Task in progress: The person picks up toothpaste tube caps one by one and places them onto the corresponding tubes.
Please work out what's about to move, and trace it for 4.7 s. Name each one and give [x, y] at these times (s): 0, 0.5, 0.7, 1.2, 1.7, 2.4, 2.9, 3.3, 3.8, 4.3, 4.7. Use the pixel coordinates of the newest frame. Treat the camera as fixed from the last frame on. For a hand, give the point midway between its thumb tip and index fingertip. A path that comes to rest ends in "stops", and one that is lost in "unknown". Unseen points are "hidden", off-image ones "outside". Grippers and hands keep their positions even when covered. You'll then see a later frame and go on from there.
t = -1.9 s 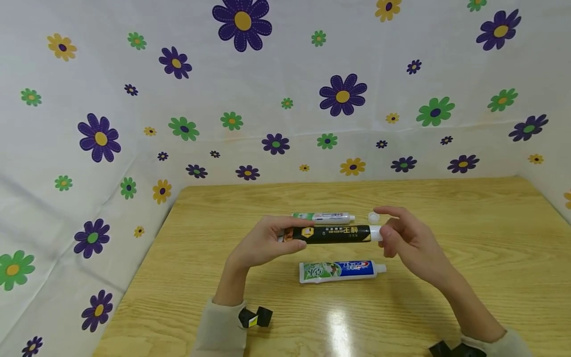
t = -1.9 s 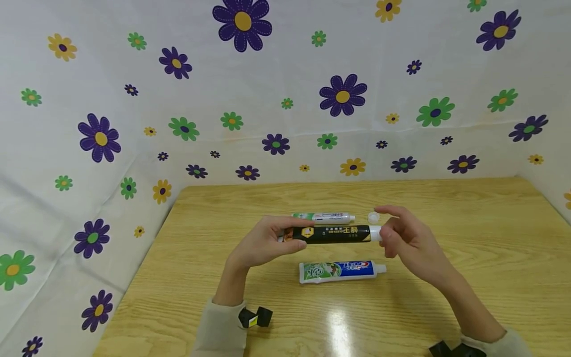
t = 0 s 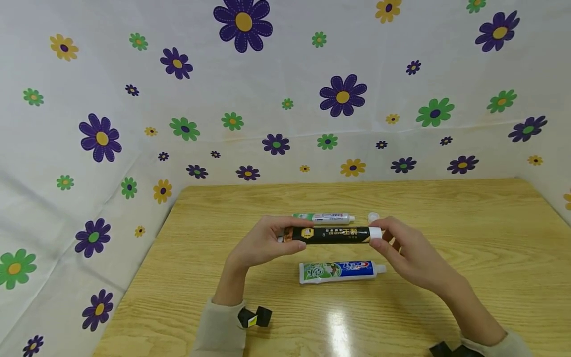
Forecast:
black toothpaste tube: [327, 235] [327, 232] [328, 231] [336, 225] [335, 228] [338, 228] [339, 227] [335, 224] [331, 226] [331, 232] [332, 241]
white toothpaste cap: [376, 234] [377, 233] [378, 231] [389, 225] [389, 231] [394, 229] [393, 228] [386, 222] [376, 229] [370, 232] [369, 238]
left hand: [298, 232] [298, 229] [299, 230] [298, 221] [295, 224] [299, 223] [301, 224] [301, 222] [301, 221] [302, 228] [298, 233]
right hand: [355, 233] [356, 232] [357, 230] [365, 224] [369, 231] [375, 232] [373, 230] [364, 221] [360, 218] [362, 219] [363, 226]

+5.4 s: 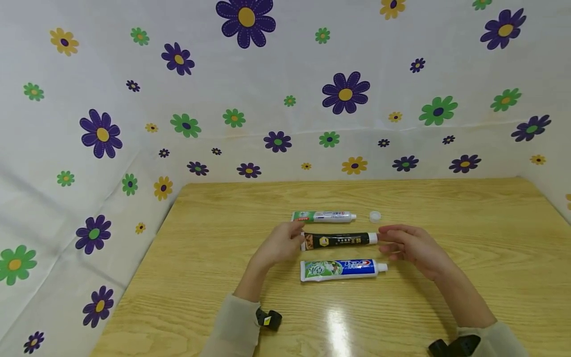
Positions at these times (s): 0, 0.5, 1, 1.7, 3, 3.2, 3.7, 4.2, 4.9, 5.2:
white and green toothpaste tube: [324, 216] [324, 216] [324, 216] [324, 216] [326, 215] [326, 216] [326, 216] [320, 211] [323, 191] [328, 198]
left hand: [296, 226] [297, 225] [299, 228] [290, 227] [300, 213] [303, 211] [306, 214] [302, 210] [301, 195] [303, 201]
right hand: [368, 227] [368, 227] [369, 228] [375, 220] [359, 214] [358, 213] [357, 214] [359, 214] [358, 207] [358, 208]

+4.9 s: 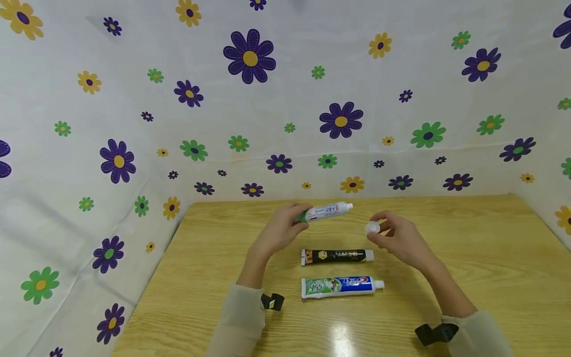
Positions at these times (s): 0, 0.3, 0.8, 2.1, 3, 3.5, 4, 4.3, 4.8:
white and green toothpaste tube: [321, 212] [326, 220] [330, 230] [335, 236] stops
left hand: [301, 214] [303, 221] [307, 230] [310, 235] stops
right hand: [355, 226] [355, 227] [353, 230] [357, 236] stops

